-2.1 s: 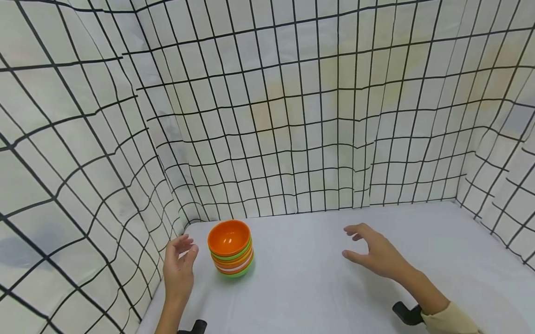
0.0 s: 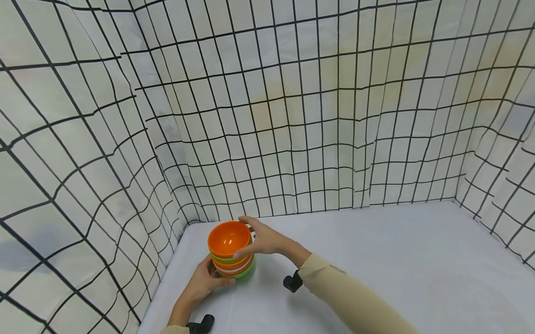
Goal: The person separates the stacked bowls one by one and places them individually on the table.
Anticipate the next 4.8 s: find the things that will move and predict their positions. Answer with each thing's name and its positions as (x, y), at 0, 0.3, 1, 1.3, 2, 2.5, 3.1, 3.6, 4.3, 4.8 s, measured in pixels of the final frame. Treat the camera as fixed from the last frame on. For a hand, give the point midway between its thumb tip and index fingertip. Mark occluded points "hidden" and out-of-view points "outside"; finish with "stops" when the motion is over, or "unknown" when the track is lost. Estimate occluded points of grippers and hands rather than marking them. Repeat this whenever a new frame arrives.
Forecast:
dark orange bowl: (229, 239) (229, 239) (229, 239) (229, 239) (228, 238) (229, 230) (249, 217) (287, 219) (314, 218) (337, 211)
right hand: (226, 234) (223, 235) (221, 236) (221, 237) (221, 235) (219, 229) (239, 217) (276, 218) (304, 218) (326, 209)

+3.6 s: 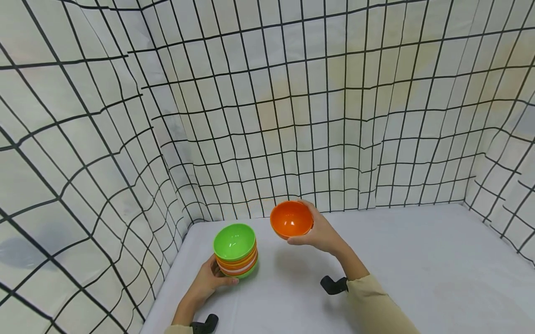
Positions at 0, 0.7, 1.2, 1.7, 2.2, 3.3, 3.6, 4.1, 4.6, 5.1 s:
dark orange bowl: (292, 220) (320, 219) (343, 212) (368, 212) (387, 219) (397, 223) (397, 220) (399, 216) stops
right hand: (281, 219) (309, 218) (332, 210) (358, 210) (376, 217) (385, 222) (385, 218) (387, 214) stops

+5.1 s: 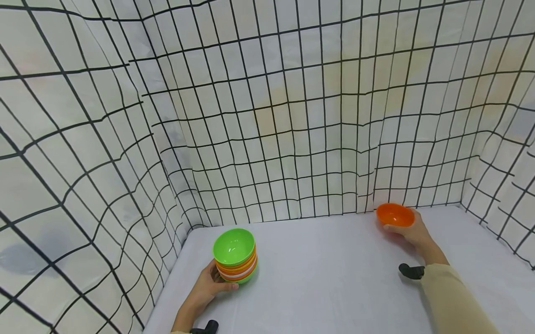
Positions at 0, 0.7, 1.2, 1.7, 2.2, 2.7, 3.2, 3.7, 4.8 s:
right hand: (385, 216) (387, 216) (400, 218) (404, 222) (389, 202) (313, 203) (260, 229) (235, 240) (226, 243)

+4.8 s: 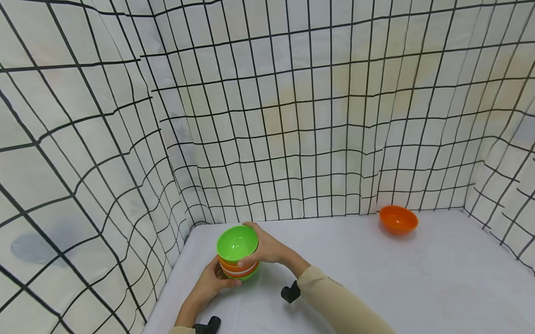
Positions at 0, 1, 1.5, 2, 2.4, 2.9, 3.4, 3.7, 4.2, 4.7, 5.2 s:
green bowl: (237, 244) (238, 244) (238, 243) (244, 227) (260, 220) (289, 222) (312, 220) (322, 218) (332, 220) (342, 223) (346, 228)
right hand: (230, 240) (230, 241) (230, 238) (235, 225) (251, 219) (280, 222) (302, 220) (313, 218) (323, 219) (332, 221) (337, 227)

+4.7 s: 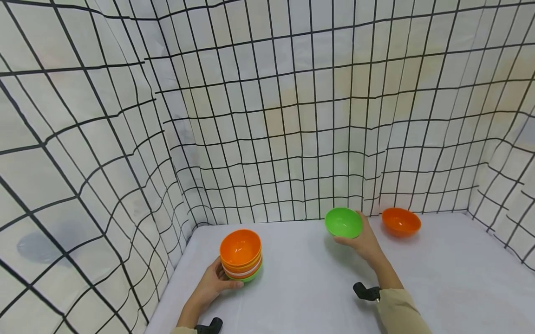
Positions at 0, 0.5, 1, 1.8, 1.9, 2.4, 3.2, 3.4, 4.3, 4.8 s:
green bowl: (344, 225) (348, 229) (352, 231) (353, 231) (354, 231) (355, 228) stops
right hand: (334, 222) (339, 228) (343, 231) (344, 231) (345, 230) (345, 228) (347, 225) stops

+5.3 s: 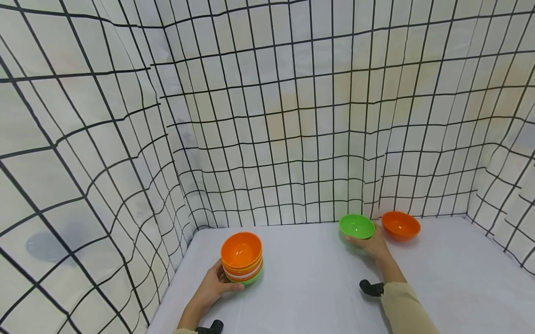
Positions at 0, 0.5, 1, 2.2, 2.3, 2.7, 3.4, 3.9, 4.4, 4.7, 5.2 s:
right hand: (349, 229) (354, 231) (361, 229) (248, 249) (243, 251) (236, 248) (233, 248) (231, 248) (232, 248) (232, 247) (236, 242)

